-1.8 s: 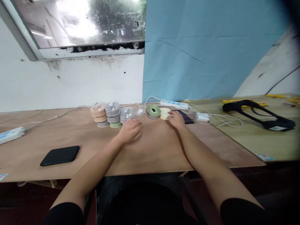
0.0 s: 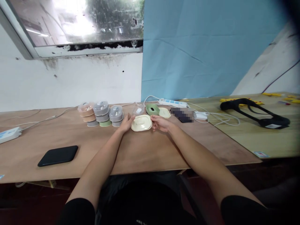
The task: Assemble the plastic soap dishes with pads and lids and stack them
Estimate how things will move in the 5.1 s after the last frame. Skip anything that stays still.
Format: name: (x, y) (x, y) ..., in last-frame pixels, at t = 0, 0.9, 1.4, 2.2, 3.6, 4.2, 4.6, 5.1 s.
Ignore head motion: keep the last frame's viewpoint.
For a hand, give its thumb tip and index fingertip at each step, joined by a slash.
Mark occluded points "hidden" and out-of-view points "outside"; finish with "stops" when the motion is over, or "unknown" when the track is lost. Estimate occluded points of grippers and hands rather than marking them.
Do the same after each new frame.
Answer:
cream soap dish base: (142, 123) (140, 130) (138, 135) stops
green slotted soap dish tray: (152, 109) (151, 108) (142, 116) (140, 127) (138, 128) (139, 128) stops
right hand: (149, 117)/(151, 119) (155, 116)/(155, 112) (148, 114)/(148, 115) (146, 120)/(149, 128) (139, 119)/(138, 113) (144, 118)/(144, 117) (148, 113)/(147, 112) (148, 113)/(147, 111)

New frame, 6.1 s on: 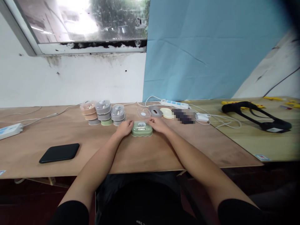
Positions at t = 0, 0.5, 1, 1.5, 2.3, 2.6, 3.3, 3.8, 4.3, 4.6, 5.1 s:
green slotted soap dish tray: (142, 130) (141, 129) (141, 123) (140, 126) (133, 120) (133, 119) stops
clear plastic lid with sticker: (142, 126) (141, 125) (141, 121) (140, 123) (132, 116) (133, 116) stops
cream soap dish base: (167, 113) (167, 113) (167, 113) (167, 113) (165, 110) (167, 112) (172, 117) (170, 115) (152, 121) (149, 134) (145, 133)
left hand: (134, 122)/(134, 124) (133, 120)/(132, 125) (133, 119)/(130, 120) (136, 120)/(133, 121) (134, 125)/(135, 119) (133, 124)/(134, 118) (138, 126)/(134, 116) (138, 125)/(134, 116) (140, 124)/(136, 113) (145, 134)/(145, 127) (136, 129)/(141, 128)
right hand: (146, 121)/(148, 124) (146, 122)/(145, 122) (144, 131)/(146, 116) (141, 135)/(142, 116) (158, 115)/(162, 111) unknown

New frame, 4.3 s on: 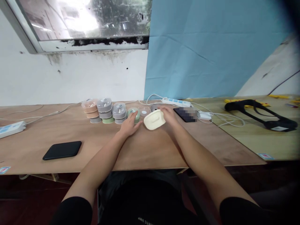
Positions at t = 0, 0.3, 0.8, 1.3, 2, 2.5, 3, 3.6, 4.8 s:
cream soap dish base: (154, 119) (152, 132) (148, 131) (147, 134) stops
grey slotted soap dish tray: (155, 108) (156, 110) (157, 112) (154, 106) (148, 122) (147, 127) (146, 128) stops
left hand: (142, 122)/(138, 111) (147, 132)/(147, 125) (138, 127)/(143, 126) (140, 121)/(139, 113) (140, 119)/(140, 116) (139, 124)/(140, 124) (137, 123)/(138, 125) (139, 125)/(137, 129) (136, 115)/(131, 108)
right hand: (162, 109)/(158, 109) (158, 116)/(155, 113) (158, 119)/(161, 117) (164, 105)/(165, 105) (151, 117)/(151, 118) (149, 124)/(149, 125) (148, 121)/(150, 127) (149, 121)/(150, 121) (154, 109)/(154, 117)

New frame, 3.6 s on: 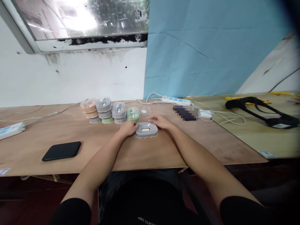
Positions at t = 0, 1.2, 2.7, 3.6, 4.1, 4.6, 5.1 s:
cream soap dish base: (146, 136) (146, 136) (144, 136) (152, 132) (147, 131) (145, 130) hidden
grey slotted soap dish tray: (146, 129) (144, 128) (145, 130) (153, 125) (147, 124) (146, 124) (153, 113)
clear plastic lid with sticker: (144, 111) (142, 114) (145, 125) (152, 121) (147, 120) (145, 120) (153, 110)
left hand: (139, 125)/(137, 129) (135, 115)/(130, 107) (139, 120)/(135, 126) (144, 126)/(140, 129) (141, 126)/(138, 121) stops
right hand: (149, 121)/(150, 121) (153, 108)/(154, 117) (149, 117)/(154, 121) (154, 115)/(156, 116) (148, 120)/(149, 117) (143, 126)/(143, 121) (154, 115)/(154, 111)

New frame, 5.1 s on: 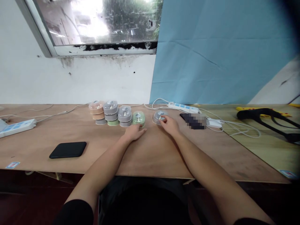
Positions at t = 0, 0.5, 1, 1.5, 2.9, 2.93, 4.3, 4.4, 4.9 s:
grey slotted soap dish tray: (159, 119) (159, 115) (159, 115) (156, 121) (154, 136) (154, 136) (153, 133) stops
clear plastic lid with sticker: (159, 116) (159, 112) (159, 112) (156, 117) (154, 131) (154, 131) (157, 118) stops
left hand: (146, 130)/(142, 127) (147, 132)/(144, 129) (147, 133)/(145, 130) (148, 133)/(146, 130) (157, 146)/(159, 128) (157, 147)/(158, 127) (154, 136)/(152, 127) stops
right hand: (160, 121)/(160, 117) (154, 127)/(154, 124) (158, 122)/(158, 119) (158, 118)/(160, 117) (153, 120)/(151, 118) (152, 122)/(150, 119) (165, 122)/(161, 115) (165, 122)/(161, 117) (158, 122)/(158, 120)

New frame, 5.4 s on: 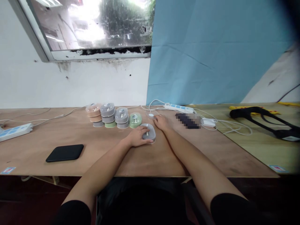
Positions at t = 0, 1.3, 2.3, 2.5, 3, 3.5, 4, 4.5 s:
cream soap dish base: hidden hidden hidden hidden (144, 125) (150, 118) (163, 111) (160, 111)
grey slotted soap dish tray: (148, 133) (148, 133) (148, 126) (147, 122) (141, 119) (144, 125) (148, 130) (148, 131)
left hand: (152, 142)/(150, 130) (151, 144)/(150, 132) (148, 130)/(149, 128) (143, 124)/(145, 124) (135, 118)/(137, 122) unknown
right hand: (154, 119)/(154, 117) (152, 117)/(153, 111) (156, 117)/(156, 112) (155, 120)/(153, 116) (151, 121)/(152, 121) (160, 116)/(159, 115) (171, 114)/(170, 115) (150, 119)/(152, 114)

